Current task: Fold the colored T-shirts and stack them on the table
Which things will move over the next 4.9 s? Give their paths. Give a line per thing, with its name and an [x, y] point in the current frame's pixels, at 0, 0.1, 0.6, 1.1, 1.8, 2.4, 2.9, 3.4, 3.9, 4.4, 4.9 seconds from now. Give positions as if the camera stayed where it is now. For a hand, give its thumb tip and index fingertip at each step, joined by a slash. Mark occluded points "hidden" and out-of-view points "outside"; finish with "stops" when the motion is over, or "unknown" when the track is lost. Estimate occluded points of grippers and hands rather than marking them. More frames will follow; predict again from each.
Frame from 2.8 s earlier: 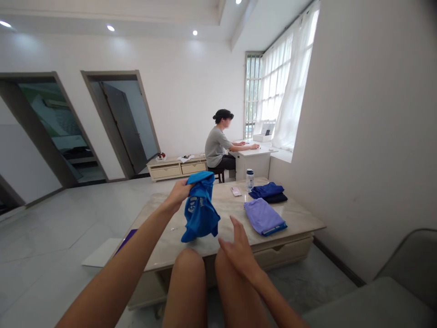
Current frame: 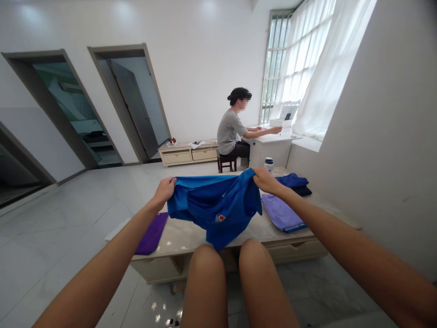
bright blue T-shirt: [214, 205] [217, 207] [215, 212] [214, 195] [237, 209] [220, 197] [204, 222] [211, 221] [219, 226] [219, 228] [222, 228]
left hand: [180, 177]/[178, 184] [183, 182]/[180, 182] [227, 185]/[228, 186] [203, 170]/[199, 168] [200, 188]/[186, 191] [149, 163]/[155, 162] [104, 156]/[112, 156] [121, 183]/[119, 188] [174, 207]/[175, 207] [202, 215]/[198, 208] [202, 195]/[199, 190]
right hand: [255, 176]/[248, 178] [251, 176]/[246, 177] [233, 189]/[234, 182] [232, 180]/[232, 179] [260, 162]/[253, 163] [295, 155]/[282, 149] [308, 142]/[298, 142] [306, 168]/[301, 164] [258, 198]/[256, 197] [234, 209]/[236, 202] [229, 190]/[232, 185]

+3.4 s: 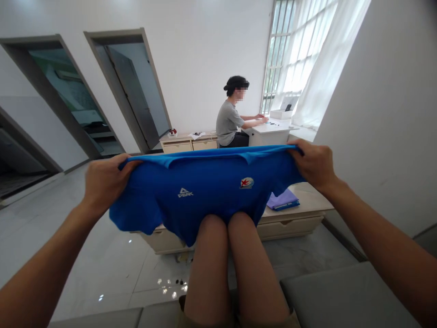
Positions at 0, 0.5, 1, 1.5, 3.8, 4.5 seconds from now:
bright blue T-shirt: [208, 190] [216, 204] [217, 209] [220, 210] hidden [215, 205]
left hand: [137, 158]/[134, 164] [177, 188]/[178, 188] [202, 198]/[199, 192] [202, 181]/[199, 177] [182, 206]/[181, 210] [182, 206]/[180, 210]
right hand: [286, 149]/[284, 147] [252, 182]/[250, 182] [231, 193]/[233, 187] [227, 177]/[229, 173] unknown

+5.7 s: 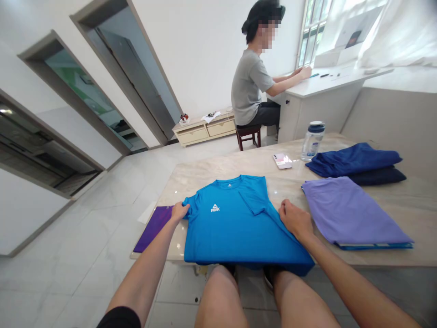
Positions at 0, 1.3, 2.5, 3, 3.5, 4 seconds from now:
bright blue T-shirt: [234, 221] [241, 221] [231, 205] [231, 208] [230, 207] [240, 217]
left hand: [191, 202]/[188, 203] [208, 184]/[204, 183] [195, 224]/[197, 222] [201, 216]/[208, 218] [291, 230]/[281, 218] [298, 246]/[296, 247]
right hand: [282, 207]/[283, 208] [257, 173]/[261, 171] [279, 227]/[275, 221] [276, 204]/[272, 205] [291, 206]/[288, 205] [283, 200]/[285, 205]

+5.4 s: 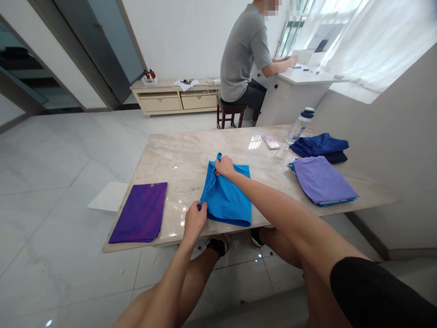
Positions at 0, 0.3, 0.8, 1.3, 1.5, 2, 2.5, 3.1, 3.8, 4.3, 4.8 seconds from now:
bright blue T-shirt: [229, 193] [226, 192] [223, 196] [223, 198] [222, 196] [220, 196] [222, 198] [219, 202] [225, 195] [227, 183] [232, 184]
left hand: [204, 201]/[205, 206] [206, 200]/[199, 202] [196, 201]/[195, 199] [208, 209]/[199, 195] [208, 208]/[198, 194] [204, 218]/[194, 209] [199, 217]/[194, 216] [202, 190]/[198, 196] [213, 184]/[209, 188] [200, 174]/[190, 170] [205, 181]/[191, 173]
right hand: [211, 161]/[212, 169] [223, 169]/[224, 174] [226, 195]/[222, 196] [215, 170]/[217, 163] [235, 168]/[238, 160] [236, 238]/[222, 224] [254, 199]/[249, 199] [239, 194]/[243, 198] [242, 182]/[249, 185] [255, 162]/[255, 168] [269, 157]/[269, 163]

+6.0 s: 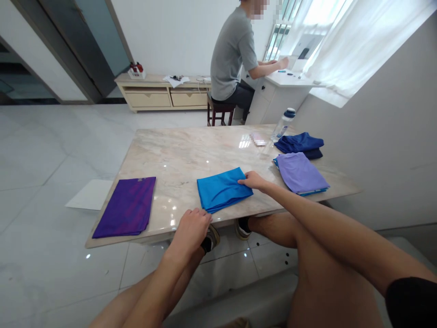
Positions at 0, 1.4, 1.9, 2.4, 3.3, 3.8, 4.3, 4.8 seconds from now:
bright blue T-shirt: [224, 190] [305, 172] [312, 174] stops
pink smartphone: [258, 139] [258, 139] [257, 137] [260, 146] [239, 159] [225, 167] [216, 174] [213, 176]
right hand: [237, 184]/[244, 183] [316, 174]/[314, 173] [253, 140]/[260, 137] [256, 146]/[262, 144] [243, 149]/[227, 152] [230, 157]/[214, 162] [216, 174]/[209, 169] [216, 166]/[205, 170]

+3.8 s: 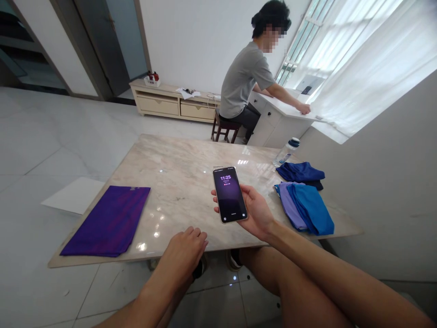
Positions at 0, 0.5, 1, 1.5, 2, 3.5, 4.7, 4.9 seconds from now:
pink smartphone: [230, 194] [220, 202] [217, 204] [215, 205] [214, 205] [209, 205] [217, 212] [215, 213]
left hand: [203, 241]/[204, 244] [226, 236]/[222, 234] [220, 234]/[220, 226] [218, 235]/[218, 226] [216, 234]/[217, 226] [214, 236]/[214, 231] [215, 243]/[216, 235] [215, 243]/[217, 234]
right hand: [236, 184]/[219, 187] [220, 202]/[213, 194] [222, 195]/[209, 195] [215, 224]/[212, 202] [211, 238]/[208, 203] [205, 233]/[204, 204] [218, 199]/[219, 220] [220, 199]/[220, 220]

